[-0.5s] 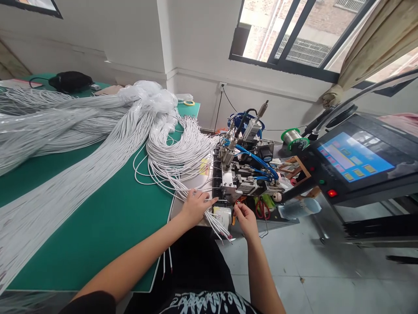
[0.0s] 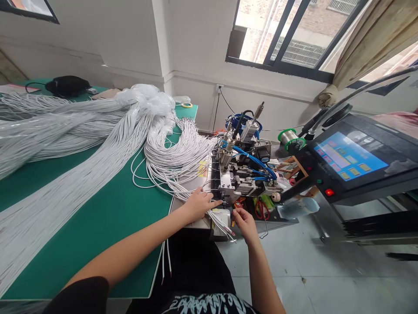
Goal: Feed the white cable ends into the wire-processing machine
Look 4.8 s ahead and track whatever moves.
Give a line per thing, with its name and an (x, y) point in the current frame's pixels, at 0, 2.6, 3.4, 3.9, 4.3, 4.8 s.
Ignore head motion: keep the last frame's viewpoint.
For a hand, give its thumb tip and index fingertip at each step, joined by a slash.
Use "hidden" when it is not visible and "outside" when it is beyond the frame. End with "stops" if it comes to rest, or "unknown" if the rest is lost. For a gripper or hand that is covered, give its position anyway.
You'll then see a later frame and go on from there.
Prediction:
right hand: (233, 210)/(233, 216) (224, 202)/(225, 199) (228, 199)/(227, 203) (228, 200)/(229, 205) stops

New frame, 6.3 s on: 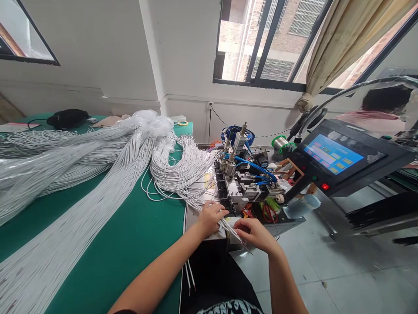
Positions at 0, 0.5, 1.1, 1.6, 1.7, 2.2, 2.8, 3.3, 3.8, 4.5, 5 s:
single white cable: hidden hidden hidden hidden hidden (235, 219) (232, 211) (235, 211) stops
left hand: (216, 219)/(228, 213) (218, 219)/(227, 217) (217, 219)/(227, 216) (217, 219)/(228, 215) (216, 218)/(229, 214) (225, 222)/(232, 219) (221, 213)/(228, 210) stops
right hand: (236, 231)/(235, 233) (235, 231)/(234, 232) (234, 232)/(233, 233) (233, 233)/(233, 233) (234, 234)/(234, 235) (237, 221)/(237, 223) (239, 208)/(234, 209) (238, 210)/(237, 212) (238, 209)/(240, 215) stops

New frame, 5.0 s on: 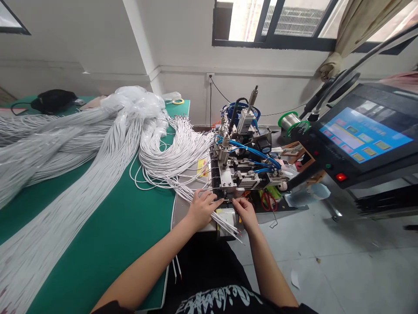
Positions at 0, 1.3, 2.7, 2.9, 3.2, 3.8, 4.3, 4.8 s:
single white cable: hidden (229, 209) (228, 202) (227, 201) (226, 201) (230, 199) hidden hidden
left hand: (212, 207)/(224, 200) (219, 215)/(225, 209) (212, 210)/(224, 203) (212, 209)/(223, 203) (213, 210)/(222, 202) (213, 209)/(228, 200) (211, 209)/(221, 204) (208, 206)/(218, 205)
right hand: (233, 199)/(235, 207) (237, 208)/(237, 210) (232, 200)/(232, 203) (232, 198)/(232, 204) (231, 199)/(233, 204) (231, 197)/(231, 203) (307, 172)/(314, 159) (328, 151)/(334, 146)

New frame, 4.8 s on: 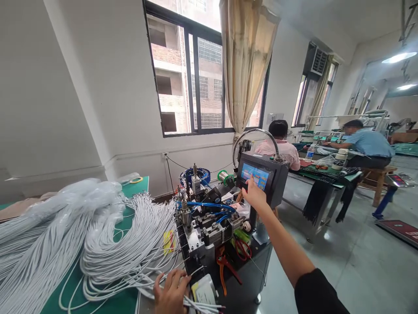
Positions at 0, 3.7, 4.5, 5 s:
bunch of white cables with stripped ends: (201, 306) hidden hidden (189, 302)
left hand: (180, 289)/(191, 279) (172, 216)/(158, 210) (153, 210)/(146, 205) (154, 220)/(152, 217)

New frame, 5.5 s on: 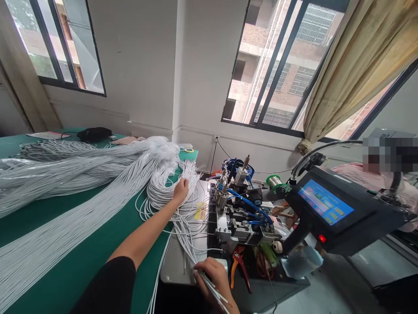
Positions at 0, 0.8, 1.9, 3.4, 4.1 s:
red and orange wire stripper: (238, 265) (238, 265) hidden (245, 275) (219, 287)
bunch of white cables with stripped ends: (208, 283) (199, 293) (191, 302) stops
left hand: (188, 182)/(191, 183) (205, 253)/(205, 255) (205, 252)/(206, 254) (202, 255)/(202, 259) (202, 253)/(204, 256)
right hand: (196, 274)/(194, 272) (191, 283)/(189, 281) (224, 254)/(224, 258) (244, 294)/(251, 279) outside/(211, 300)

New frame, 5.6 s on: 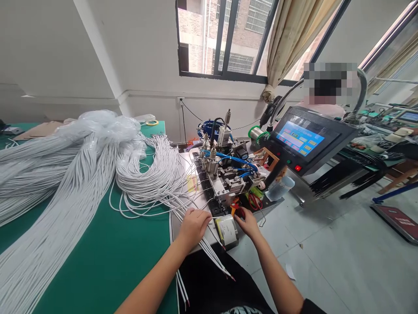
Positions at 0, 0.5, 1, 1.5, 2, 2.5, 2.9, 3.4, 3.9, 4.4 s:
single white cable: (216, 218) (216, 216) (216, 217) (214, 217) (218, 210) (218, 209) (212, 203) hidden hidden hidden
single white cable: hidden hidden hidden hidden hidden hidden hidden (216, 237) (220, 214) (218, 211)
left hand: (209, 218)/(211, 220) (209, 217)/(211, 220) (208, 217)/(209, 222) (209, 218)/(211, 222) (208, 217)/(215, 212) (209, 218)/(215, 211) (208, 218)/(212, 207) (208, 218)/(212, 212) (212, 219)/(214, 217) (208, 215)/(214, 211)
right hand: (237, 215)/(238, 207) (224, 215)/(224, 218) (222, 216)/(224, 219) (220, 213)/(221, 217) (226, 206)/(227, 210) (225, 205)/(229, 210) (234, 209)/(234, 212) (220, 245)/(223, 252) (229, 212)/(230, 217) (227, 206)/(227, 210)

